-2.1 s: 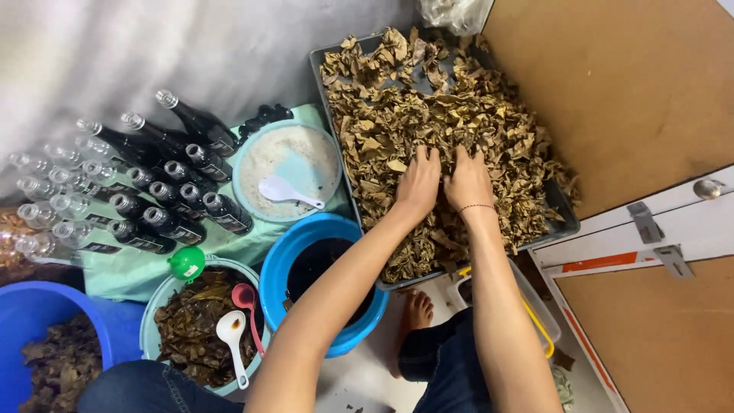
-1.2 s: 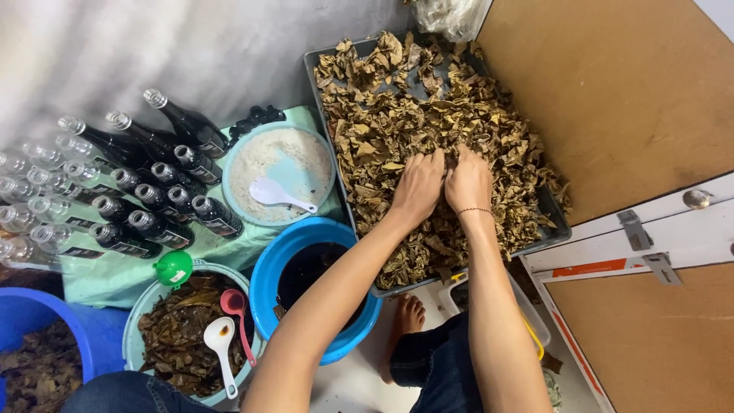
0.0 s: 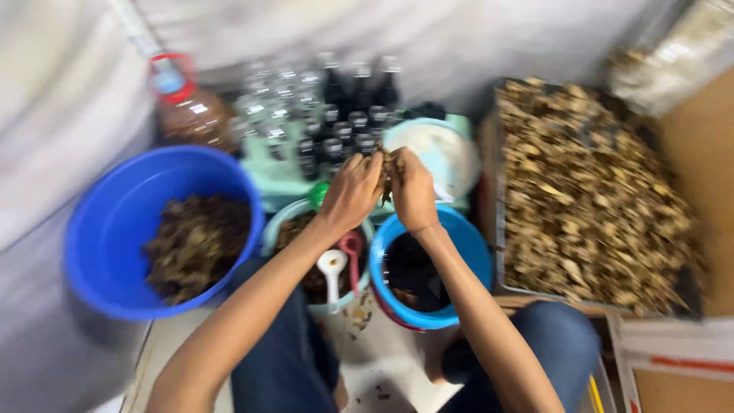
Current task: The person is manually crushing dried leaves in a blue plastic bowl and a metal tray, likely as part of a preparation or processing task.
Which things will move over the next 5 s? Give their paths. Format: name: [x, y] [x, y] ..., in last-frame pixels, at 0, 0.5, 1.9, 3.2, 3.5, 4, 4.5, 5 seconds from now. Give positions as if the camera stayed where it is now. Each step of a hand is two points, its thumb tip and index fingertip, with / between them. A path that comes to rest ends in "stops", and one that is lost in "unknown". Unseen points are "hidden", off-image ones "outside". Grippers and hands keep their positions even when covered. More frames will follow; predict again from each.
handful of dried leaves: [387, 172] [192, 210] [199, 246] [167, 257] [155, 234] hidden hidden hidden
handful of dried leaves: hidden hidden hidden hidden hidden hidden [585, 232] [603, 223]
left hand: [382, 182]/[381, 161] [183, 207]/[174, 215] [187, 252]/[176, 242] [149, 278]/[140, 243] [119, 258]/[102, 241] [426, 225]/[435, 209] [580, 246]/[599, 220] [594, 218]/[594, 215]
right hand: [391, 165]/[390, 167] [195, 202]/[198, 202] [212, 234]/[207, 223] [176, 252]/[150, 233] [273, 205]/[261, 181] [591, 218]/[624, 199] [560, 257]/[591, 227] [611, 226]/[614, 220]

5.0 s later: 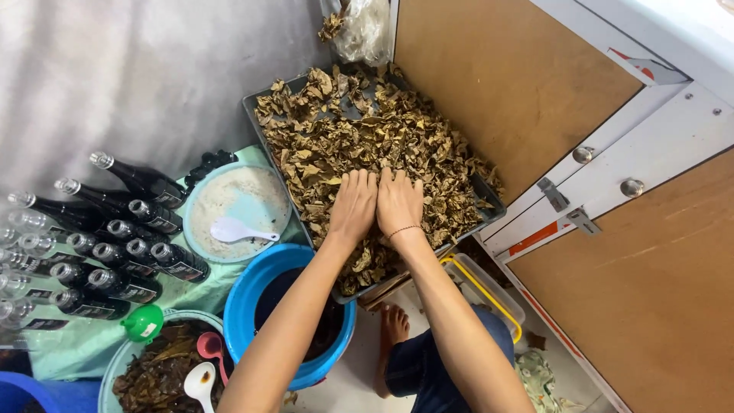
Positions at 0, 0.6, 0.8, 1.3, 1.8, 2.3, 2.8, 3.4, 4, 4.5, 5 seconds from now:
handful of dried leaves: [377, 186] [372, 169] [372, 172] [368, 189] [354, 175] [168, 291] outside outside outside outside outside
left hand: [367, 188]/[369, 183] [374, 165]/[365, 163] [370, 173]/[364, 167] [362, 200]/[367, 189] [352, 176]/[355, 173] [190, 275]/[193, 261] outside outside outside outside outside
right hand: [383, 186]/[384, 178] [380, 168]/[382, 157] [378, 176]/[385, 162] [375, 197]/[380, 189] [359, 177]/[367, 167] [183, 257]/[188, 275] outside outside outside outside outside

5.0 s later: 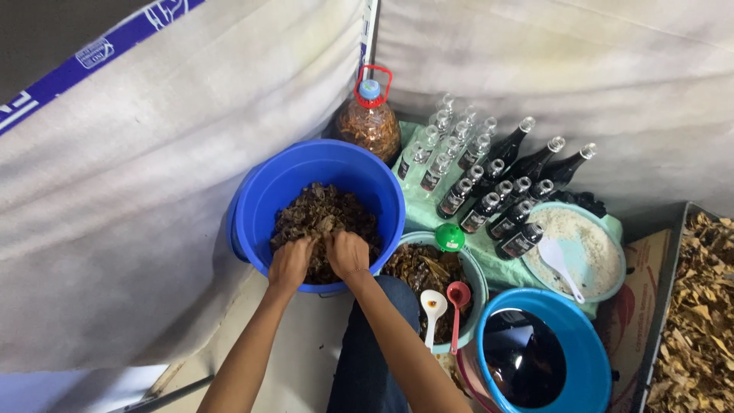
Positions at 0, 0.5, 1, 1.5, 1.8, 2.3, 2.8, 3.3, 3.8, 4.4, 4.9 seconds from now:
handful of dried leaves: [321, 239] [320, 235] [313, 239] [302, 236] hidden hidden hidden hidden hidden hidden hidden
left hand: [310, 242]/[305, 245] [302, 243]/[302, 222] [302, 238]/[299, 229] [349, 227]/[355, 211] [496, 255]/[509, 249] [707, 388]/[720, 346] [687, 365]/[698, 354] [680, 365]/[688, 356] [695, 356]/[706, 351] [672, 355]/[700, 346] [686, 383]/[723, 354]
right hand: [324, 231]/[337, 251] [336, 250]/[333, 227] [321, 234]/[333, 247] [437, 230]/[441, 215] [639, 308]/[657, 300] [699, 389]/outside [704, 380]/[704, 363] [679, 372]/[694, 361] [720, 374]/[720, 371] [706, 371]/[713, 365] [714, 373]/[720, 365]

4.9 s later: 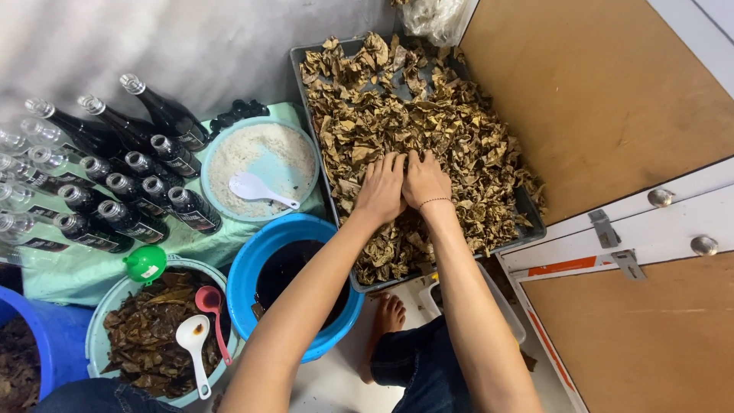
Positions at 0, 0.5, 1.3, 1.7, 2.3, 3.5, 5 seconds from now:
handful of dried leaves: [405, 168] [410, 154] [415, 141] [410, 134] [104, 213] outside outside
left hand: [404, 197]/[403, 155] [400, 155]/[400, 147] [398, 131]/[406, 142] [398, 128]/[405, 139] [70, 214]/[99, 207] outside outside
right hand: [411, 173]/[413, 161] [421, 149]/[416, 145] [432, 124]/[434, 128] [419, 124]/[438, 128] [135, 180]/[142, 182] outside outside

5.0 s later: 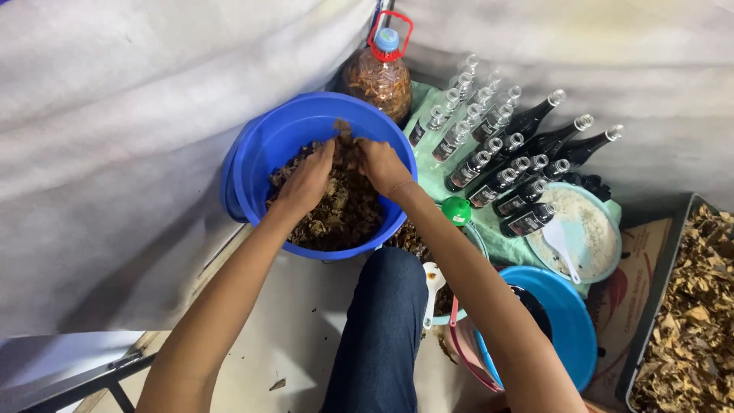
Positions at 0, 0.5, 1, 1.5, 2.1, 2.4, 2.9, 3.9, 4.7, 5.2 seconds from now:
handful of dried leaves: [345, 158] [340, 152] [335, 162] [338, 180] hidden hidden hidden hidden hidden hidden
pile of dried tan leaves: [690, 315] [690, 315] [690, 315] [690, 315] [690, 315] [690, 315] [690, 315] [707, 377] [728, 397] outside
left hand: [329, 165]/[332, 135] [327, 172]/[317, 137] [311, 164]/[329, 130] [331, 145]/[316, 125] [393, 183]/[402, 168] [531, 317]/[551, 301] outside/[687, 403] [722, 300]/[722, 256] outside outside
right hand: [360, 153]/[359, 160] [363, 156]/[356, 141] [356, 167]/[348, 149] [347, 158]/[346, 142] [443, 225]/[456, 194] [616, 345]/[650, 341] outside outside outside outside

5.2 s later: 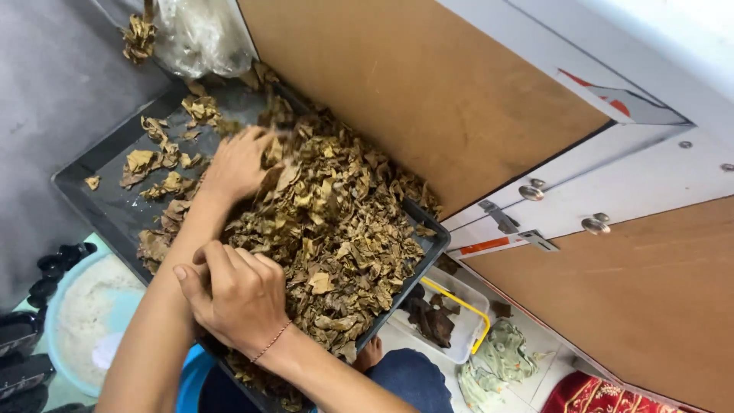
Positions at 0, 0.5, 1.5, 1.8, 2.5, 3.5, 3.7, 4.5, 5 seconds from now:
pile of dried tan leaves: [315, 229] [307, 236] [325, 233] [328, 236] [323, 248] [307, 244] [306, 246] [327, 249] [334, 254]
left hand: [285, 157]/[275, 136] [322, 208]/[327, 169] [264, 187]/[268, 159] [251, 209]/[243, 165] [142, 278]/[163, 232] [258, 321]/[207, 281] [258, 319]/[204, 281] [246, 327]/[189, 282] [242, 314]/[184, 283]
right hand: [182, 261]/[203, 264] [183, 272]/[197, 275] [172, 270]/[188, 270] [180, 266]/[193, 266] [255, 221]/[253, 223] [364, 198]/[383, 178] [325, 202]/[345, 162] [246, 127]/[253, 107] [179, 175]/[192, 151]

